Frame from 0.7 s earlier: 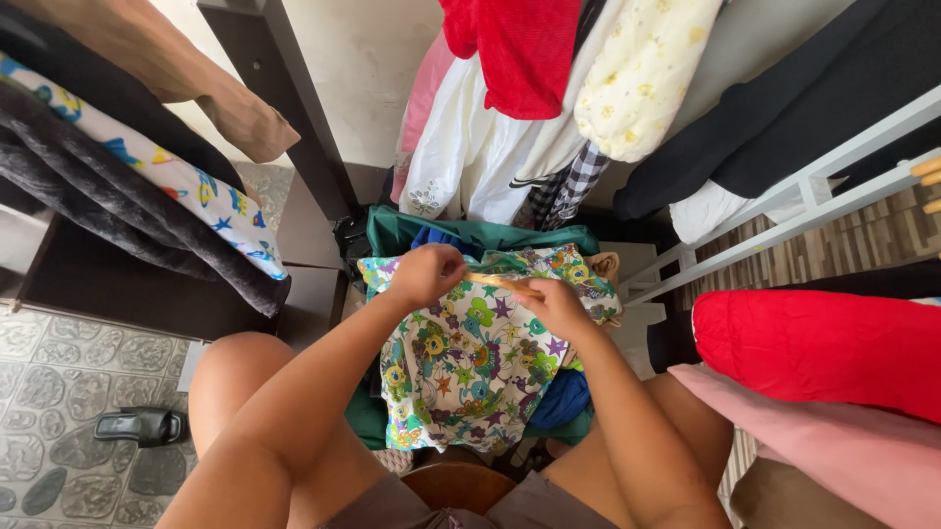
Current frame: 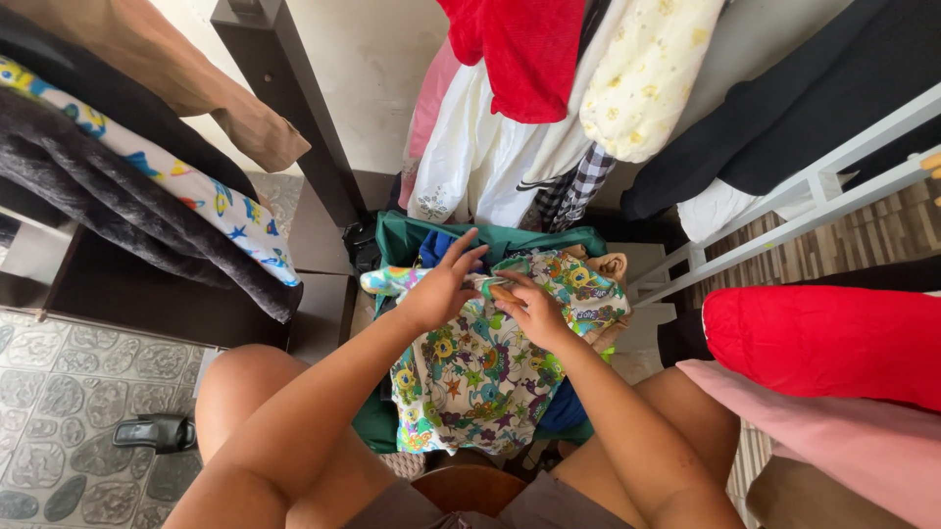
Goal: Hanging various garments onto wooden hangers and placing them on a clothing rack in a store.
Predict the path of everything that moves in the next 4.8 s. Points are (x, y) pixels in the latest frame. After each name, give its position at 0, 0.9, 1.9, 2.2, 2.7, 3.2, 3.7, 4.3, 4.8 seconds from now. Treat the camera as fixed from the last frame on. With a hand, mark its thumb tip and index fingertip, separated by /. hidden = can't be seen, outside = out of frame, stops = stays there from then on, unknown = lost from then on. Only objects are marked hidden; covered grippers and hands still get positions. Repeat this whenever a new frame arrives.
small wooden hanger: (497, 291) (481, 270) (484, 260) (504, 275) (525, 269) (533, 262) (498, 250) (528, 227) (482, 198)
left hand: (476, 294)/(486, 251) (475, 285)/(458, 285) (468, 270)/(453, 271) (479, 288)/(469, 282) (472, 284)/(470, 275) (468, 288)/(455, 284) (451, 273)/(445, 270) (417, 231)/(401, 224) (428, 218)/(419, 201)
right hand: (495, 303)/(496, 298) (542, 286)/(545, 288) (552, 278)/(554, 273) (514, 292)/(515, 276) (530, 272)/(530, 262) (548, 267)/(546, 253) (568, 284)/(578, 264) (570, 274)/(578, 255) (544, 262)/(530, 231)

